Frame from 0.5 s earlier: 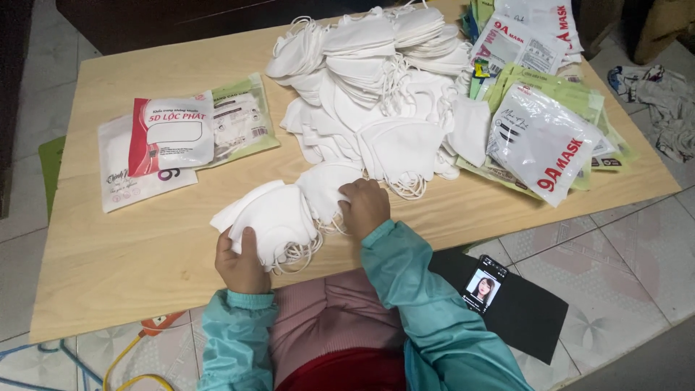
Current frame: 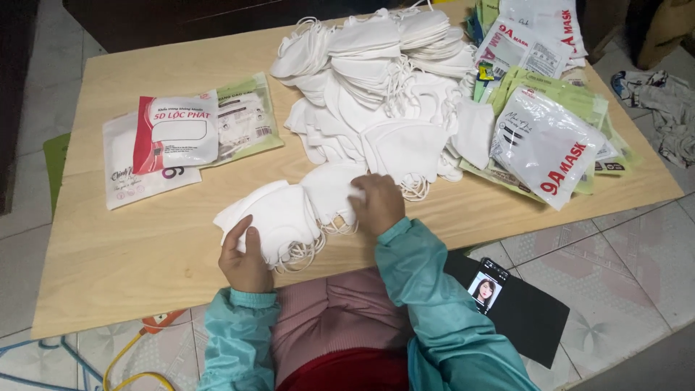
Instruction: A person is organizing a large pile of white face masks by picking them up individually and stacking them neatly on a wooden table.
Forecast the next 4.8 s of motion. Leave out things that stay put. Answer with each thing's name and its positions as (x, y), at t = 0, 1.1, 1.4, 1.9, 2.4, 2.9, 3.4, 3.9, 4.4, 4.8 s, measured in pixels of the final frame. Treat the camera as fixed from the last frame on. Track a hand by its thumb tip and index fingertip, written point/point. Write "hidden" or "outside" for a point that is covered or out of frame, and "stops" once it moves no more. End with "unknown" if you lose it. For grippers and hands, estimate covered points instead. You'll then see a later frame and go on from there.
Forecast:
white face mask: (332, 188) (289, 221) (286, 221) hidden hidden hidden hidden hidden hidden hidden
white face mask: hidden (332, 180) (334, 182) (309, 199) (287, 221) (285, 221) hidden hidden hidden hidden
white face mask: hidden hidden hidden hidden (335, 182) (343, 169) (295, 213) (289, 218) hidden hidden
white face mask: hidden hidden hidden hidden hidden hidden (334, 180) (333, 183) (303, 208) (293, 217)
left hand: (254, 230)/(247, 218) (261, 227)/(252, 222) (253, 226)/(245, 221) (256, 229)/(254, 217) (251, 230)/(253, 228) (253, 226)/(251, 224) (269, 229)/(238, 209) (262, 232)/(256, 222) (264, 225)/(257, 221) (264, 232)/(239, 210)
right hand: (354, 198)/(354, 184) (336, 206)/(333, 193) (347, 205)/(347, 194) (332, 208)/(328, 202) (349, 206)/(347, 187) (357, 186)/(357, 178) (320, 224)/(316, 213) (359, 192)/(357, 186) (313, 230)/(308, 222) (347, 208)/(351, 185)

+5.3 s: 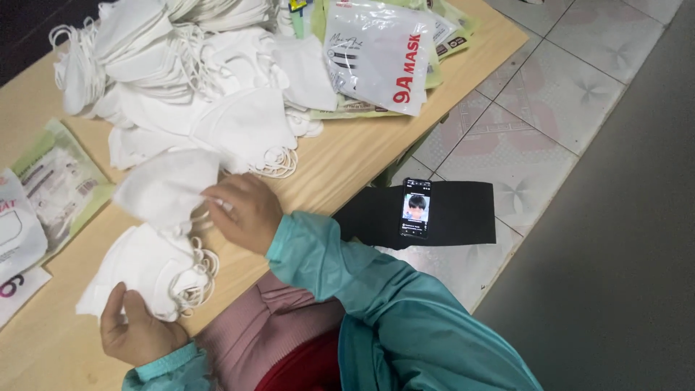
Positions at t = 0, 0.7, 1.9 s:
stack of white face masks: (143, 274) (182, 214) (207, 225)
white face mask: (168, 188) (185, 204) hidden
small bunch of white face masks: (245, 130) (245, 130) (173, 134)
left hand: (132, 298)/(123, 288) (161, 220)/(148, 230) (123, 185)/(58, 174)
right hand: (212, 203)/(206, 194) (254, 141)/(273, 103) (209, 84)/(211, 76)

